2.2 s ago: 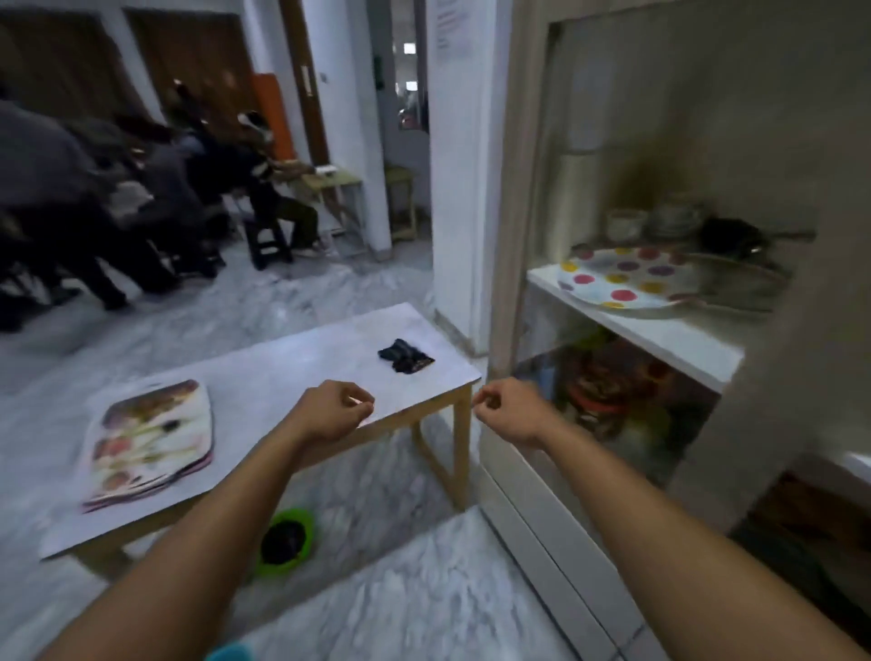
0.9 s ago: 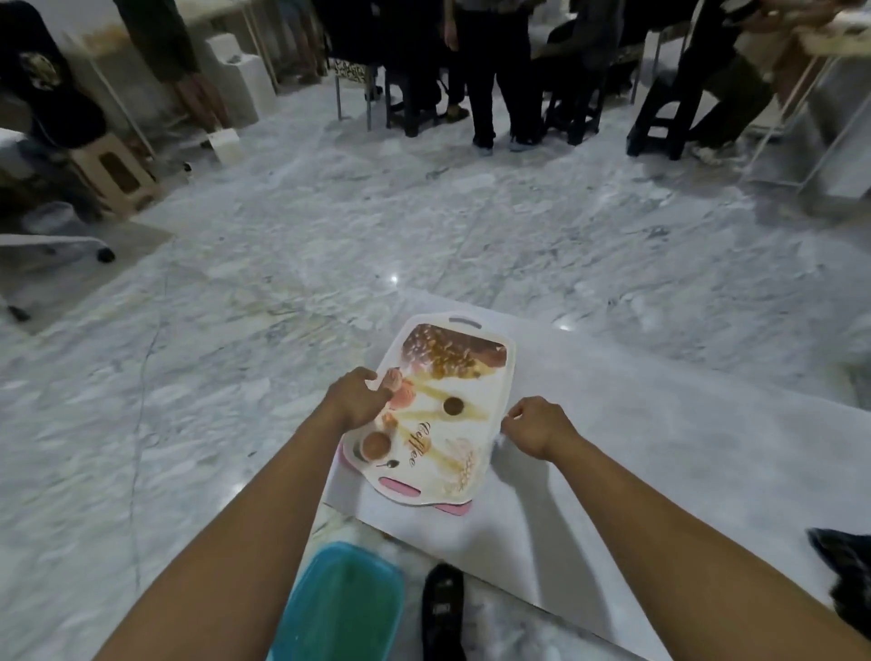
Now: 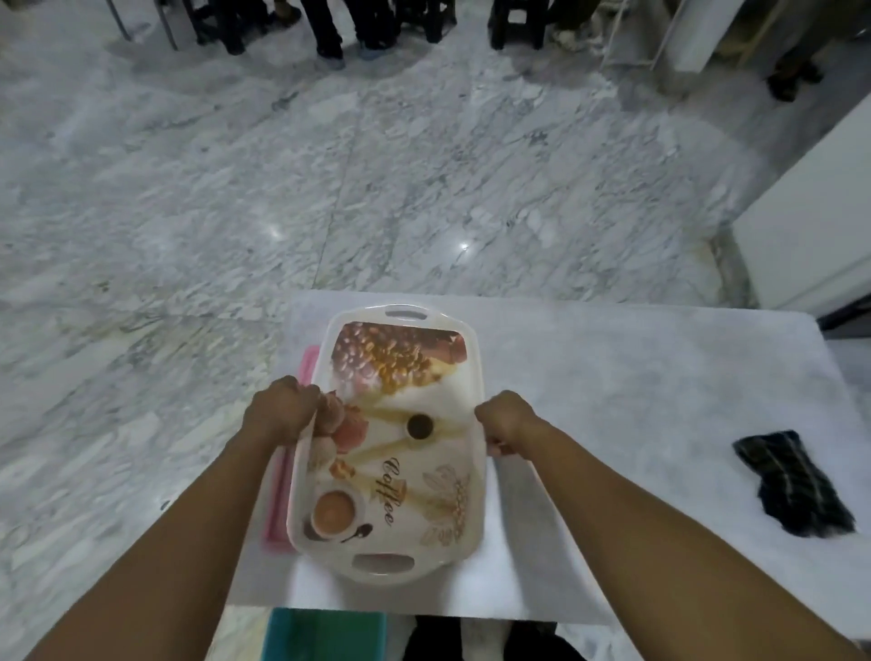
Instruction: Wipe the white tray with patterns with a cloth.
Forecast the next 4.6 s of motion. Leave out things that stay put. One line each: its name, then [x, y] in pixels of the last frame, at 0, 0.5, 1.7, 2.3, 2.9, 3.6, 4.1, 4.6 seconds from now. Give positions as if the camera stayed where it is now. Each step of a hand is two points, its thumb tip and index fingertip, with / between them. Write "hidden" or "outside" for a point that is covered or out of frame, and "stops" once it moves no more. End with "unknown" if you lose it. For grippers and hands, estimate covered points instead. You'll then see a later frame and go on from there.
white coffee-patterned tray: [395, 439] [636, 449] [632, 451] [637, 454] [631, 444] stops
black checked cloth: [795, 482] [795, 482] [748, 468] [734, 435] [547, 378] [580, 378] [639, 384] [561, 414]
left hand: [316, 385]/[303, 399] [527, 400]/[525, 405] [538, 408]/[532, 412] [536, 409]/[534, 419] [529, 363]/[523, 364] [534, 371]/[527, 375] [534, 370]/[525, 372] [527, 365]/[520, 367]
right hand: [484, 422]/[482, 424] [698, 436]/[693, 437] [771, 429]/[768, 405] [757, 416]/[763, 405] [554, 370]/[555, 347] [587, 380]/[583, 351] [644, 386]/[640, 356] [560, 418]/[561, 383]

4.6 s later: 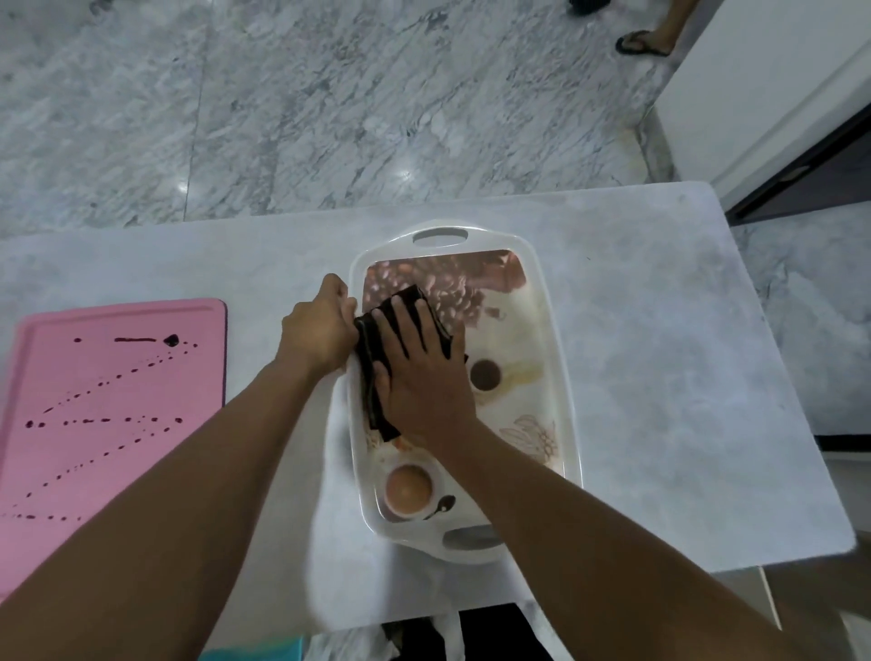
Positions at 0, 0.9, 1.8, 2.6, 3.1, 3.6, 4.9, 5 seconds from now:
black checked cloth: [395, 354] [512, 363] [402, 423] [548, 444] [548, 436] [526, 314] [380, 249] [377, 250]
left hand: [341, 297]/[335, 302] [351, 388]/[349, 334] [347, 395]/[346, 348] [348, 385]/[334, 351] [347, 347]/[344, 332] [344, 350]/[344, 338] [345, 362]/[338, 333] [347, 359]/[340, 333]
right hand: [383, 362]/[387, 315] [501, 367]/[510, 320] [391, 432]/[404, 380] [540, 448]/[556, 395] [541, 435]/[556, 387] [523, 318]/[532, 277] [379, 256]/[365, 239] [372, 254]/[356, 237]

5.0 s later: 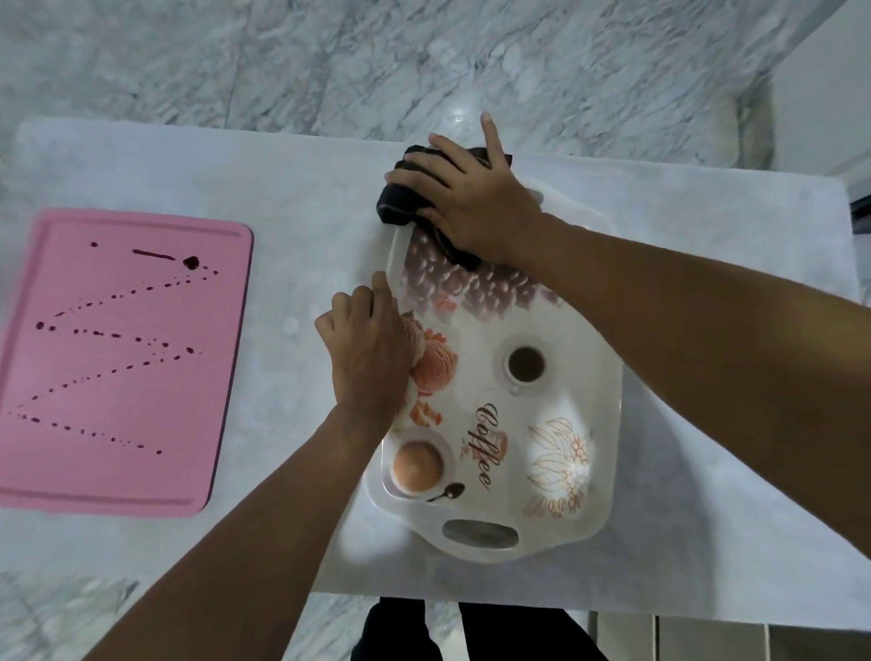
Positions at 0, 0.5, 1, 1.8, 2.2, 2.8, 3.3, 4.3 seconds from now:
black checked cloth: [429, 199] [407, 235] [403, 281] [390, 353] [381, 404] [383, 505] [445, 558] [569, 352]
left hand: [375, 319]/[372, 288] [385, 300]/[385, 293] [380, 301]/[372, 319] [396, 224]/[395, 224] [399, 264]/[386, 269] [385, 309]/[371, 317] [380, 347]/[363, 331] [374, 349]/[367, 345]
right hand: [422, 204]/[407, 179] [407, 249]/[396, 194] [402, 283]/[395, 231] [333, 454]/[376, 310] [345, 476]/[373, 352] [350, 524]/[365, 440] [435, 541]/[430, 481] [553, 334]/[568, 285]

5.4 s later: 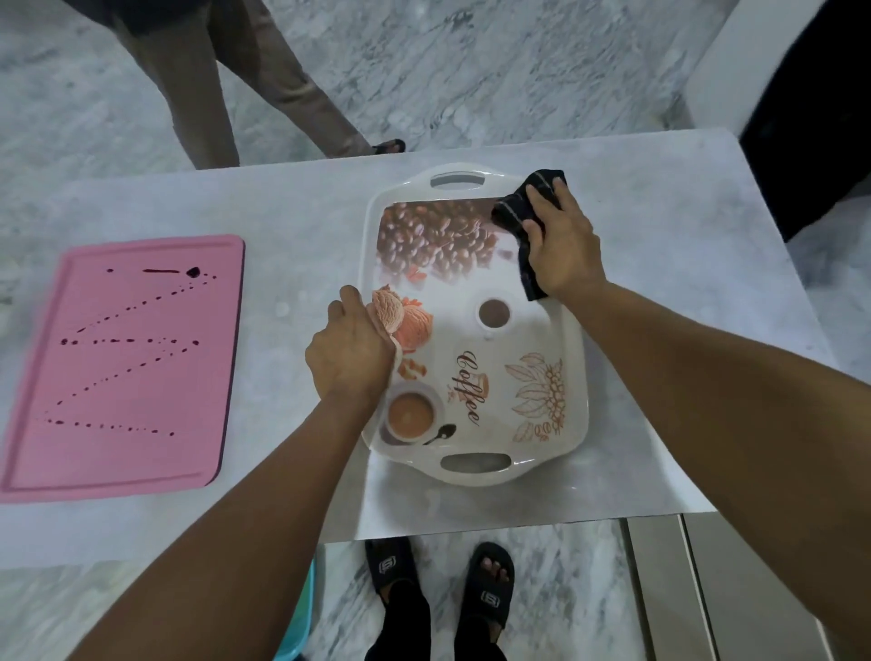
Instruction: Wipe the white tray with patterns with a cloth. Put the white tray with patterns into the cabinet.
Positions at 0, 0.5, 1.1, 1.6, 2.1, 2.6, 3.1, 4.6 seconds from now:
white coffee-patterned tray: [471, 320] [467, 321] [471, 324] [865, 438] hidden hidden hidden hidden
black checked cloth: [528, 225] [664, 322] [680, 327] stops
left hand: [365, 308]/[352, 313] [367, 312]/[353, 313] [357, 294]/[351, 300] [625, 296]/[632, 281] unknown
right hand: [533, 222]/[533, 189] [668, 315]/[683, 285] [596, 327]/[587, 330] outside unknown

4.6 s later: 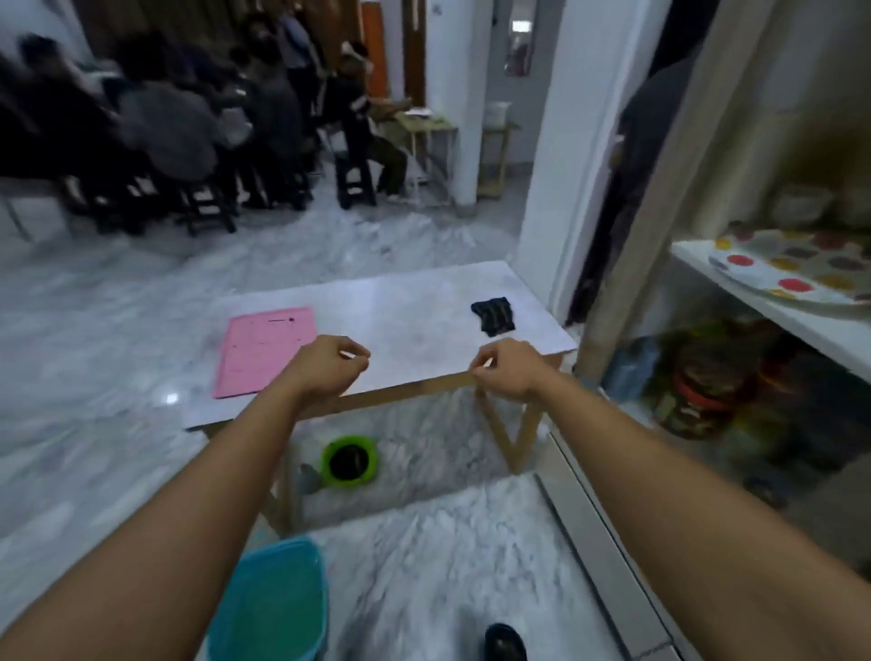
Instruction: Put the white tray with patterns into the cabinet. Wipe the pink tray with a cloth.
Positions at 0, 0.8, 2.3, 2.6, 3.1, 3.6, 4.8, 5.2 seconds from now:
pink tray: [265, 350] [268, 352] [401, 351] [399, 355] [400, 353] [406, 368] [406, 364] [410, 362]
black checked cloth: [494, 316] [494, 316] [494, 316] [490, 314] [449, 286] [368, 298] [410, 294] [378, 304]
left hand: [366, 361]/[373, 360] [229, 327]/[224, 329] [354, 312]/[355, 315] [359, 314]/[354, 311] [356, 303]/[351, 309] [352, 306]/[347, 297] [353, 299]/[353, 292] [353, 299]/[352, 292]
right hand: [475, 371]/[472, 379] [314, 315]/[317, 317] [440, 306]/[440, 307] [470, 305]/[486, 303] [449, 275]/[450, 271] [365, 299]/[360, 291] [409, 293]/[409, 285] [377, 305]/[377, 295]

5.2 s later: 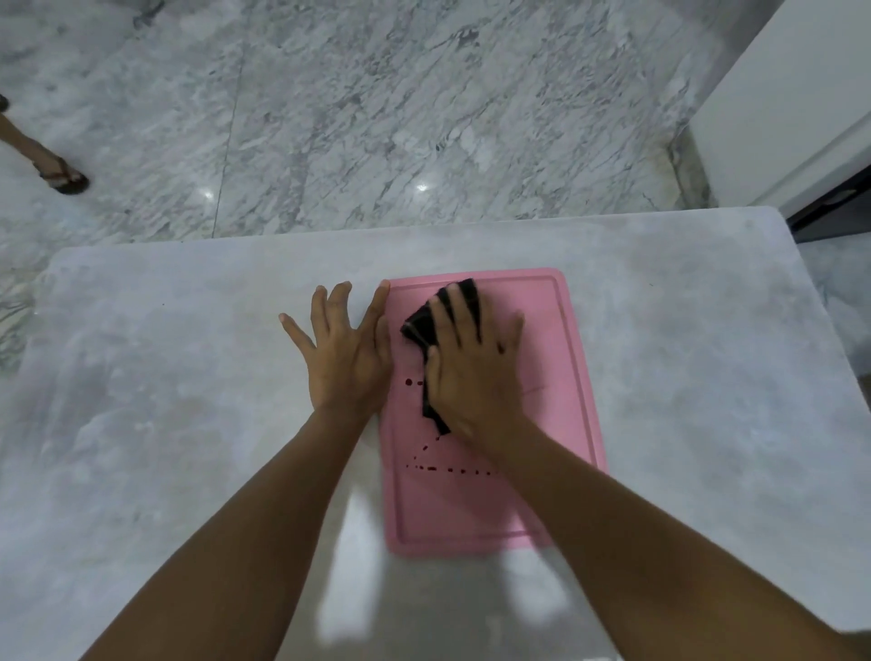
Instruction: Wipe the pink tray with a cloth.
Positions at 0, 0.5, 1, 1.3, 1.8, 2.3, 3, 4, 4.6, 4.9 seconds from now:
black checked cloth: [441, 341] [419, 357] [533, 373] [536, 372] [432, 414] [439, 446] [570, 465] [561, 314] [506, 282] [428, 286]
left hand: [380, 318]/[381, 285] [372, 328]/[380, 285] [380, 316]/[378, 284] [382, 399]/[377, 353] [394, 402]/[385, 356] [385, 393]/[376, 349] [386, 364]/[372, 338] [370, 366]/[365, 337] [372, 367]/[367, 333] [373, 367]/[371, 330]
right hand: [437, 348]/[442, 303] [411, 361]/[418, 315] [530, 371]/[534, 331] [529, 369]/[534, 326] [418, 418]/[429, 363] [434, 442]/[440, 391] [556, 456]/[574, 408] [548, 312]/[555, 271] [496, 285]/[481, 255] [419, 287]/[402, 265]

